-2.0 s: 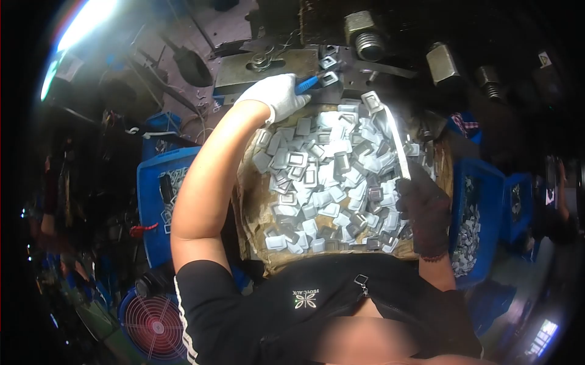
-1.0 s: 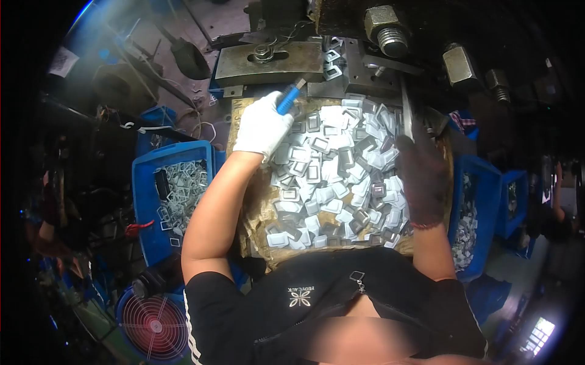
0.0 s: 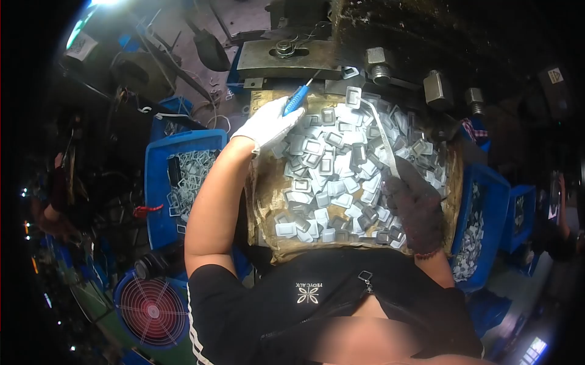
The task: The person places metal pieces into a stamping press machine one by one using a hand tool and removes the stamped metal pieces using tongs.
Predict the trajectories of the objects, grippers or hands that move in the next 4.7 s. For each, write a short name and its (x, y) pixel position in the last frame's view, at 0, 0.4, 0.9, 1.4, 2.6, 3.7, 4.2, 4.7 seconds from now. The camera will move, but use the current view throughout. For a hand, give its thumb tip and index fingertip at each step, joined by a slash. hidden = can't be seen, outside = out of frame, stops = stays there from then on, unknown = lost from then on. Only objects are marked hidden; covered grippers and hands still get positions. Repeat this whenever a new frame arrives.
blue-handled blade tool: (303, 92) (361, 64) (342, 96) (303, 74) (368, 65) (307, 81) (299, 81) (368, 62)
long metal tongs: (388, 144) (430, 136) (412, 108) (397, 137) (431, 134) (375, 153) (383, 145) (435, 135)
rectangular metal piece: (353, 97) (407, 89) hidden hidden hidden hidden hidden hidden
rectangular metal piece: hidden hidden hidden (325, 98) (408, 88) hidden hidden hidden
rectangular metal piece: hidden hidden hidden hidden hidden (328, 102) (348, 98) (412, 89)
left hand: (304, 116)/(294, 113) (340, 76)/(329, 68) (334, 118)/(313, 106) (330, 100)/(324, 96) (339, 69)/(338, 70) (329, 106)/(324, 108) (313, 101)/(307, 107) (344, 63)/(338, 65)
right hand: (391, 183)/(396, 165) (427, 174)/(433, 157) (411, 136)/(415, 118) (403, 180)/(405, 162) (430, 172)/(435, 154) (382, 192)/(385, 170) (387, 185)/(394, 166) (433, 174)/(438, 157)

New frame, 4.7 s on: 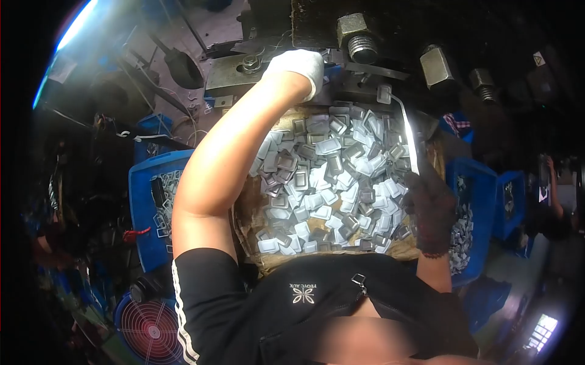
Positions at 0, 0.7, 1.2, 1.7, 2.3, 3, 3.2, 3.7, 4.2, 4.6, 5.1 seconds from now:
blue-handled blade tool: (336, 69) (310, 113) (296, 105) (277, 98) (295, 110) (275, 97) (277, 101) (280, 106) (307, 79) (304, 91) (261, 98)
long metal tongs: (410, 139) (393, 114) (396, 114) (356, 166) (357, 169) (352, 165) (347, 170) (345, 173) (382, 151) (355, 162) (328, 162)
rectangular metal piece: hidden hidden hidden hidden hidden (297, 121) (294, 126) (295, 130) (349, 106) (317, 124) (283, 124)
left hand: (311, 74)/(306, 76) (307, 131)/(294, 126) (296, 126)/(282, 119) (285, 122)/(279, 114) (298, 129)/(284, 116) (293, 120)/(293, 121) (295, 125)/(293, 124) (295, 130)/(291, 129) (301, 97)/(281, 92) (312, 114)/(309, 105) (281, 118)/(272, 114)
right hand: (411, 179)/(416, 161) (390, 138)/(398, 119) (394, 139)/(396, 115) (364, 207)/(367, 185) (367, 206)/(366, 185) (363, 204)/(363, 181) (357, 207)/(357, 184) (358, 210)/(360, 188) (388, 194)/(394, 173) (373, 205)/(375, 184) (348, 207)/(346, 184)

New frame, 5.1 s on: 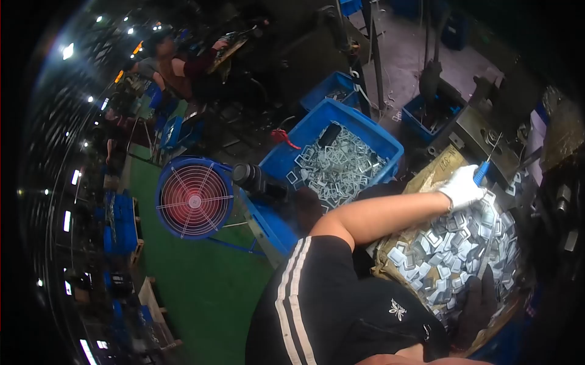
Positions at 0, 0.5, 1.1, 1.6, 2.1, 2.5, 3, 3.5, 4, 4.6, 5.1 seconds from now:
blue-handled blade tool: (484, 166) (484, 171) (487, 187) (525, 187) (498, 213) (489, 185) (488, 171) (487, 172) (522, 192) (496, 208) (493, 171)
long metal tongs: (489, 245) (493, 244) (502, 257) (524, 273) (530, 245) (529, 258) (490, 252) (497, 252) (517, 272) (529, 243) (503, 260)
rectangular metal piece: (489, 197) (491, 188) (509, 211) (535, 231) hidden hidden hidden hidden hidden hidden hidden
rectangular metal piece: hidden hidden hidden hidden hidden hidden (489, 196) (502, 202) (527, 229) hidden hidden
left hand: (485, 191)/(480, 182) (492, 193)/(483, 189) (488, 206)/(477, 207) (515, 184)/(510, 175) (489, 220)/(484, 204) (482, 200)/(479, 192) (490, 200)/(486, 195) (487, 195)/(481, 193) (511, 194)/(505, 179) (483, 209)/(484, 194) (490, 201)/(485, 195)
right hand: (475, 281)/(481, 267) (479, 274)/(488, 261) (483, 292)/(493, 280) (505, 298)/(513, 289) (516, 263)/(525, 256) (511, 276)/(523, 268) (476, 282)/(483, 272) (482, 281)/(489, 272) (498, 298)/(506, 291) (515, 260)/(525, 250) (488, 289)/(497, 280)

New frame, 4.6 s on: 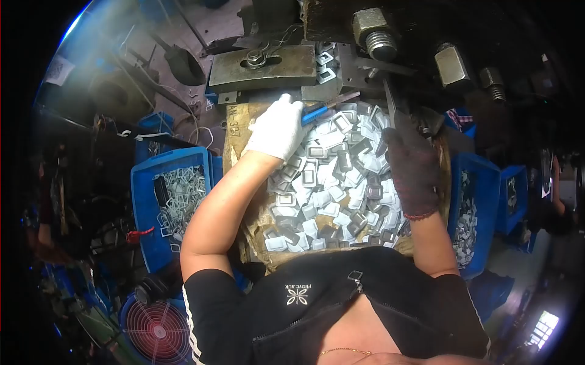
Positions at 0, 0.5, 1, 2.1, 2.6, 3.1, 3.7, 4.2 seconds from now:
blue-handled blade tool: (323, 109) (281, 87) (291, 92) (324, 117) (268, 78) (279, 92) (343, 70) (300, 130)
long metal tongs: (391, 106) (375, 149) (354, 163) (389, 109) (389, 136) (350, 158) (408, 138) (393, 107)
rectangular metal piece: hidden hidden hidden hidden (290, 103) (304, 112) (379, 92) hidden
left hand: (310, 125)/(298, 112) (305, 115)/(296, 114) (312, 122)/(306, 119) (302, 119)/(305, 109) (291, 106)/(287, 104) (305, 115)/(308, 114) (316, 72)/(310, 73) (278, 136)/(287, 120)
right hand: (391, 135)/(394, 115) (385, 193)/(389, 171) (369, 204)/(370, 182) (386, 138)/(389, 122) (391, 181)/(394, 160) (361, 202)/(363, 180) (409, 178)/(414, 159) (394, 139)/(397, 116)

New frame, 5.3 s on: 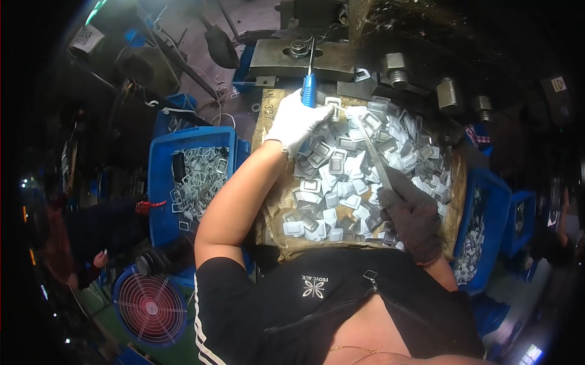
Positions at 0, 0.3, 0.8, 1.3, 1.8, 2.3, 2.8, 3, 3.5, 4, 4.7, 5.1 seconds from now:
blue-handled blade tool: (309, 82) (318, 83) (376, 56) (373, 70) (329, 95) (304, 74) (295, 74) (298, 75) (305, 76) (305, 78) (308, 87) (323, 91)
long metal tongs: (376, 157) (380, 152) (436, 129) (435, 117) (420, 106) (424, 133) (377, 149) (374, 149) (383, 150) (382, 159) stops
rectangular metal piece: (333, 109) (342, 106) (415, 86) hidden hidden hidden hidden hidden hidden hidden hidden hidden
rectangular metal piece: hidden hidden hidden hidden hidden hidden hidden hidden hidden hidden (327, 110) (338, 116)
left hand: (332, 109)/(323, 101) (338, 106)/(330, 105) (359, 63)/(352, 64) (347, 71)/(343, 73) (322, 112)/(310, 98) (318, 100)/(305, 102) (308, 96)/(308, 95) (310, 99)/(308, 97) (314, 94)/(308, 90) (312, 93)/(301, 89) (332, 113)/(327, 104) (341, 120)/(336, 117)
right hand: (384, 195)/(387, 176) (388, 192)/(390, 172) (435, 164)/(440, 145) (430, 145)/(435, 125) (417, 134)/(421, 118) (425, 180)/(430, 161) (386, 190)/(386, 170) (387, 198)/(384, 173) (390, 189)/(393, 169) (386, 192)/(388, 170) (382, 201)/(385, 176) (385, 197)/(387, 176)

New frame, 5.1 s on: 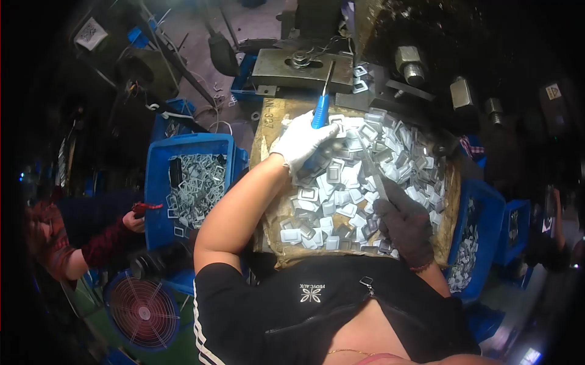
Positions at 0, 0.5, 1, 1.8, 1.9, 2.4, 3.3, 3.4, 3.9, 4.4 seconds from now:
blue-handled blade tool: (323, 102) (361, 89) (342, 91) (321, 98) (329, 100) (372, 70) (312, 87) (315, 89) (318, 97) (342, 95)
long metal tongs: (375, 172) (416, 160) (390, 168) (385, 163) (388, 162) (431, 149) (419, 139) (397, 155) (381, 156) (411, 158)
rectangular metal piece: (336, 127) (390, 113) (356, 124) (352, 108) (356, 109) (412, 105) hidden hidden hidden hidden
rectangular metal piece: hidden hidden hidden hidden hidden hidden (329, 110) (334, 112) (348, 111) (384, 115)
left hand: (339, 130)/(334, 127) (361, 113)/(355, 109) (347, 115)/(342, 102) (345, 113)/(345, 112) (352, 114)/(351, 116) (353, 82)/(348, 83) (325, 113)/(318, 108) (333, 116)/(324, 111) (330, 115)/(317, 114) (331, 109)/(318, 101)
right hand: (381, 206)/(383, 185) (416, 200)/(422, 181) (399, 210)/(402, 185) (391, 207)/(393, 183) (392, 203)/(396, 182) (429, 185)/(434, 170) (420, 183)/(426, 161) (402, 199)/(404, 177) (386, 196)/(391, 178) (414, 194)/(419, 176)

